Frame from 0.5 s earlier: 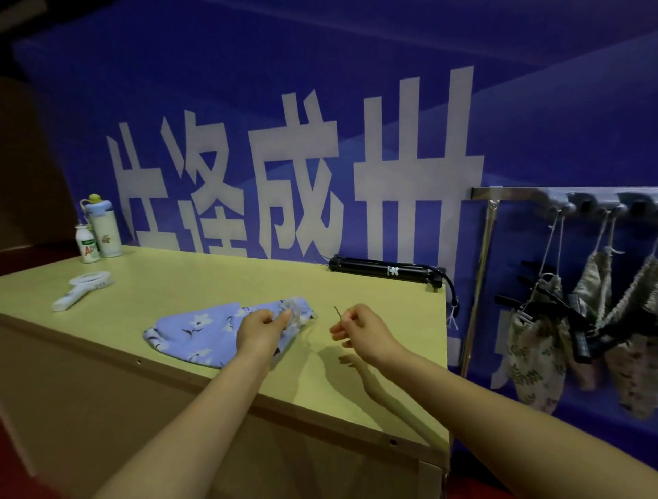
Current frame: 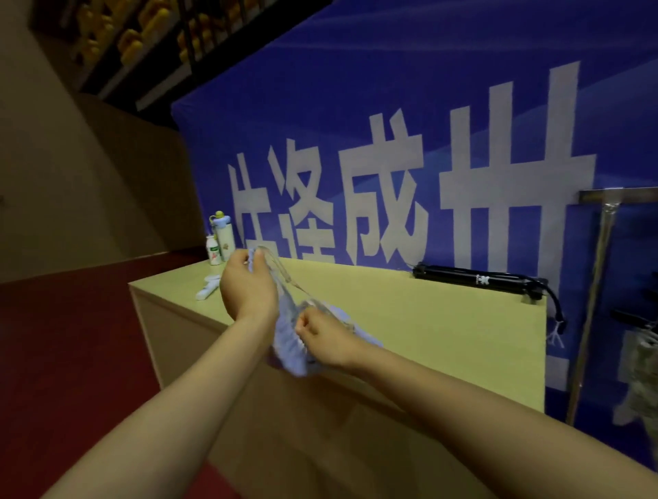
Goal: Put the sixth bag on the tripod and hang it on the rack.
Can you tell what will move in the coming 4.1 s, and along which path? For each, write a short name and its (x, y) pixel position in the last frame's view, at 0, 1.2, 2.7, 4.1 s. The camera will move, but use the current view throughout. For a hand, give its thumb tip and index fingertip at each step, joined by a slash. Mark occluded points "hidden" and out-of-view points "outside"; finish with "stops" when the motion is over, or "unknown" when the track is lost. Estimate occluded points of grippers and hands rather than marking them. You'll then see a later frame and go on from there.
blue floral drawstring bag: (292, 334) (368, 376) (433, 341) (331, 382)
black tripod-like hand pump with hose: (479, 280) (479, 280) (471, 278) (392, 292)
left hand: (252, 247)/(260, 257) (339, 261)/(343, 279) (411, 277)/(414, 288) (259, 289)/(267, 304)
right hand: (263, 354)/(272, 365) (409, 300)/(404, 314) (458, 278)/(474, 267) (384, 301)/(393, 283)

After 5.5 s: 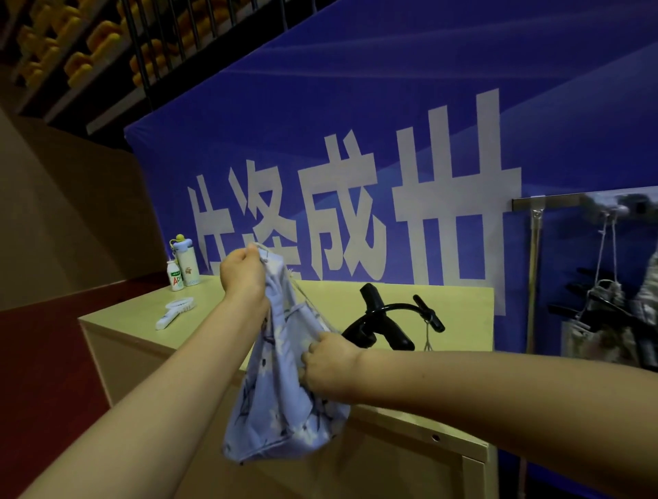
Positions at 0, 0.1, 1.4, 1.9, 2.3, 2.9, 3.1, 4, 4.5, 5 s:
blue floral drawstring bag: (280, 381) (282, 365) (351, 336) (565, 353) outside outside outside outside outside outside
black tripod-like hand pump with hose: (355, 334) (368, 332) (422, 327) (656, 286) outside outside outside outside outside outside
left hand: (253, 245)/(263, 255) (254, 235)/(264, 245) (313, 181)/(318, 196) (509, 141)/(534, 159) outside outside outside unknown
right hand: (315, 379)/(308, 375) (322, 363)/(313, 354) (415, 281)/(417, 284) (625, 166)/(630, 198) outside outside outside outside outside outside

